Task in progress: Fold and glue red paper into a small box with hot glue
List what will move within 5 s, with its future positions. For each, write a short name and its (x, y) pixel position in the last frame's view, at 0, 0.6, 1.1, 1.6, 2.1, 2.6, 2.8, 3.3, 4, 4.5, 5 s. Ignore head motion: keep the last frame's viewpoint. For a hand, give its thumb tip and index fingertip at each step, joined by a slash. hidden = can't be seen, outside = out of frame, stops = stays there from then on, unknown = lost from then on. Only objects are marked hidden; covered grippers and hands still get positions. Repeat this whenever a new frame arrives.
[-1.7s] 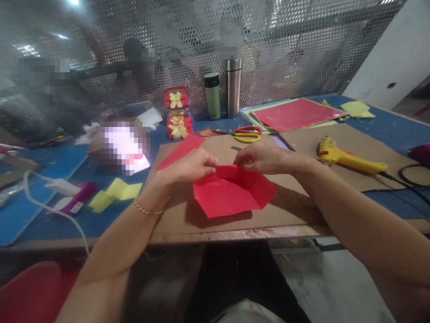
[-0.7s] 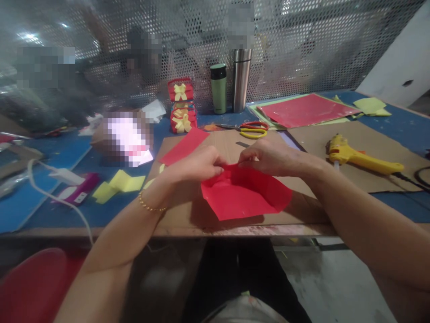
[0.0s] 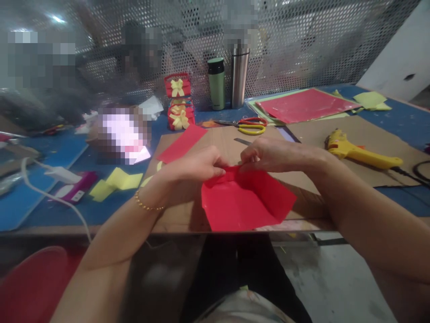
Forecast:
red folded paper box: (247, 199) (255, 195) (256, 199) (252, 206) (259, 209) (258, 204) (255, 204) (253, 204) (262, 209) (266, 217) (235, 149)
left hand: (219, 176)/(220, 183) (219, 174)/(207, 176) (223, 180)/(214, 184) (226, 184)/(216, 188) (228, 184)/(216, 188) (227, 182)/(214, 185) (226, 182)/(214, 185) (229, 181)/(212, 182) (224, 191)/(213, 192) (229, 191)/(218, 190) (208, 137)/(208, 146)
right hand: (241, 169)/(249, 174) (245, 169)/(252, 174) (243, 171)/(250, 176) (242, 176)/(247, 183) (238, 179)/(240, 183) (240, 176)/(249, 180) (247, 176)/(253, 180) (236, 170)/(258, 175) (247, 179)/(245, 185) (245, 186)/(248, 194) (272, 95)/(271, 108)

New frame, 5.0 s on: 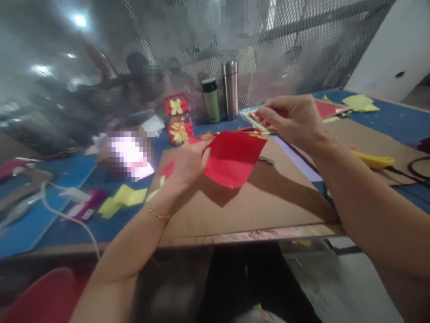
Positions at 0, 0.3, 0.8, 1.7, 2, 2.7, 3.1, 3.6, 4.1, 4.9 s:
red folded paper box: (232, 158) (211, 138) (220, 142) (214, 142) (218, 141) (222, 139) (217, 145) (219, 145) (217, 155) (223, 164)
left hand: (206, 149)/(206, 157) (187, 139)/(187, 145) (195, 142)/(195, 148) (189, 143)/(190, 150) (193, 144)/(191, 153) (202, 147)/(192, 159) (204, 150)/(193, 160) (208, 153)/(200, 159) (198, 144)/(199, 149) (213, 152)/(215, 141)
right hand: (260, 108)/(261, 119) (242, 122)/(251, 135) (232, 148)/(240, 153) (237, 132)/(244, 142) (240, 132)/(243, 140) unknown

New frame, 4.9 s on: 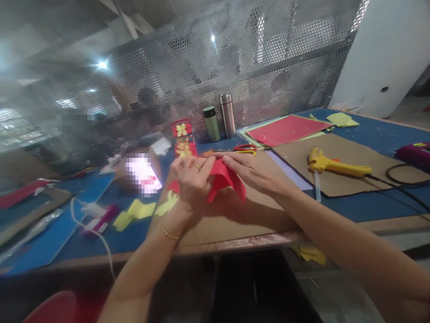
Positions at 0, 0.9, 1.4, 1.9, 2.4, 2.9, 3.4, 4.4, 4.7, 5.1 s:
red folded paper box: (223, 179) (212, 177) (212, 177) (213, 179) (221, 223) (224, 211) (240, 237) (226, 172) (224, 171) (218, 169)
left hand: (214, 169)/(216, 160) (205, 163)/(205, 163) (206, 164)/(205, 164) (201, 161)/(203, 165) (218, 192)/(214, 199) (209, 192)/(200, 200) (220, 205)/(206, 209) (215, 176)/(213, 145) (216, 170)/(213, 162) (221, 161)/(221, 175)
right hand: (220, 158)/(206, 162) (222, 170)/(224, 178) (221, 173)/(222, 181) (222, 168)/(225, 175) (217, 186)/(221, 190) (234, 182)/(231, 186) (224, 198)/(229, 203) (234, 159)/(227, 163) (234, 155)/(234, 163) (223, 162)/(228, 172)

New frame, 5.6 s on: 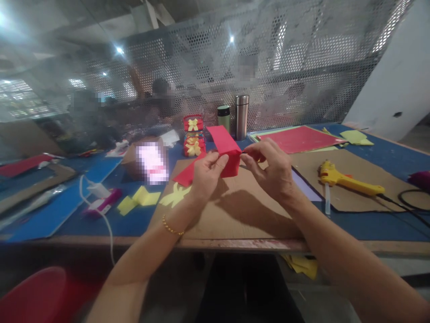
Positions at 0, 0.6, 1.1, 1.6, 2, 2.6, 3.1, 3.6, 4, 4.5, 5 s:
red folded paper box: (226, 151) (225, 159) (224, 153) (228, 153) (227, 154) (223, 157) (225, 159) (225, 169) (229, 162) (228, 170) (230, 164)
right hand: (241, 157)/(243, 162) (234, 163)/(233, 154) (236, 164)/(234, 152) (233, 171)/(230, 173) (234, 167)/(239, 172) (231, 166)/(239, 173) (233, 167)/(228, 160) (235, 164)/(228, 156) (237, 161)/(230, 160) (238, 162)/(234, 167) (236, 162)/(234, 167)

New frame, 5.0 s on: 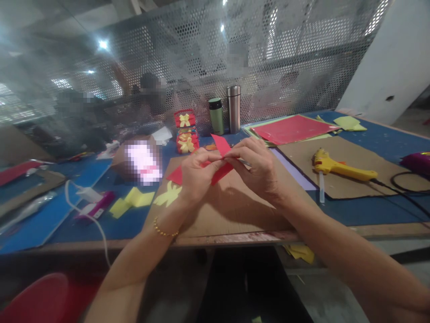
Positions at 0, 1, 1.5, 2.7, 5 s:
red folded paper box: (221, 159) (218, 164) (217, 163) (213, 143) (251, 176)
left hand: (225, 159)/(225, 162) (220, 155)/(213, 157) (218, 154)/(212, 156) (220, 166)/(228, 168) (227, 171)/(218, 180)
right hand: (227, 156)/(225, 162) (230, 155)/(228, 159) (229, 155)/(231, 161) (259, 127)/(253, 137) (264, 123)/(264, 144)

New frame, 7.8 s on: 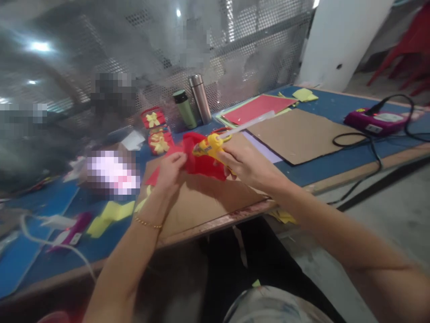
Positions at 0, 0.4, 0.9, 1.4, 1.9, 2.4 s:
yellow hot glue gun: (214, 147) (218, 142) (219, 140) (222, 140) stops
left hand: (191, 156)/(187, 162) (195, 154)/(190, 157) (195, 153)/(192, 150) (196, 153)/(192, 150) stops
right hand: (214, 153)/(224, 167) (216, 148)/(227, 162) (215, 147)/(227, 160) (219, 145)/(227, 163) stops

